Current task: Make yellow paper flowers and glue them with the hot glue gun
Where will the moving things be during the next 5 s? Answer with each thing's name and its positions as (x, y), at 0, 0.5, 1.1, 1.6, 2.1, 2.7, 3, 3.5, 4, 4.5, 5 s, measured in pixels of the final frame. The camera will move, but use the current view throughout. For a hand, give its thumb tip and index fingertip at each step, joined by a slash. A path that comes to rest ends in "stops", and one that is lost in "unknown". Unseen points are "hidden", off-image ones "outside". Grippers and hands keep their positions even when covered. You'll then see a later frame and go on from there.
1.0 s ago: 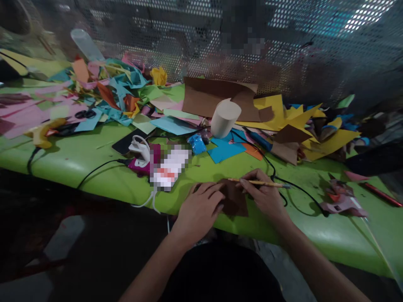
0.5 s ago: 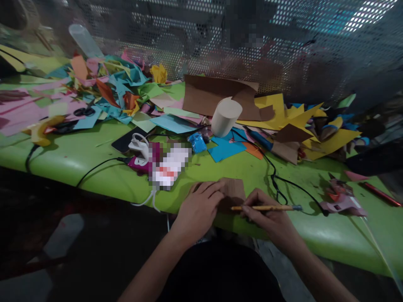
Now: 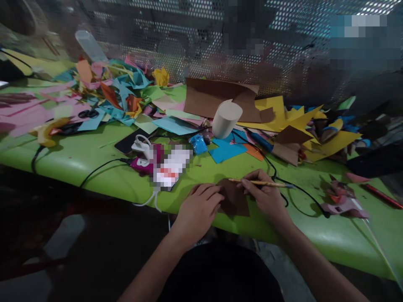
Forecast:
yellow pencil-like pen: (259, 183) (259, 194) (256, 182) (256, 193) (256, 184) (252, 189) (260, 208) (250, 182) (257, 200) (259, 187) (251, 187)
left hand: (219, 203)/(225, 199) (217, 203)/(222, 201) (216, 205)/(222, 202) (214, 205)/(221, 202) (215, 205)/(221, 203) (214, 205)/(220, 202) (212, 205)/(220, 203) (216, 205)/(219, 203) (211, 203)/(219, 201) (219, 208)/(225, 200) (219, 208)/(224, 200)
right hand: (241, 178)/(246, 182) (239, 192)/(244, 197) (238, 178)/(243, 182) (236, 190)/(241, 196) (237, 182)/(241, 186) (233, 186)/(238, 192) (238, 204)/(242, 210) (231, 179)/(235, 182) (235, 198)/(240, 204) (240, 184)/(242, 186) (233, 182)/(235, 187)

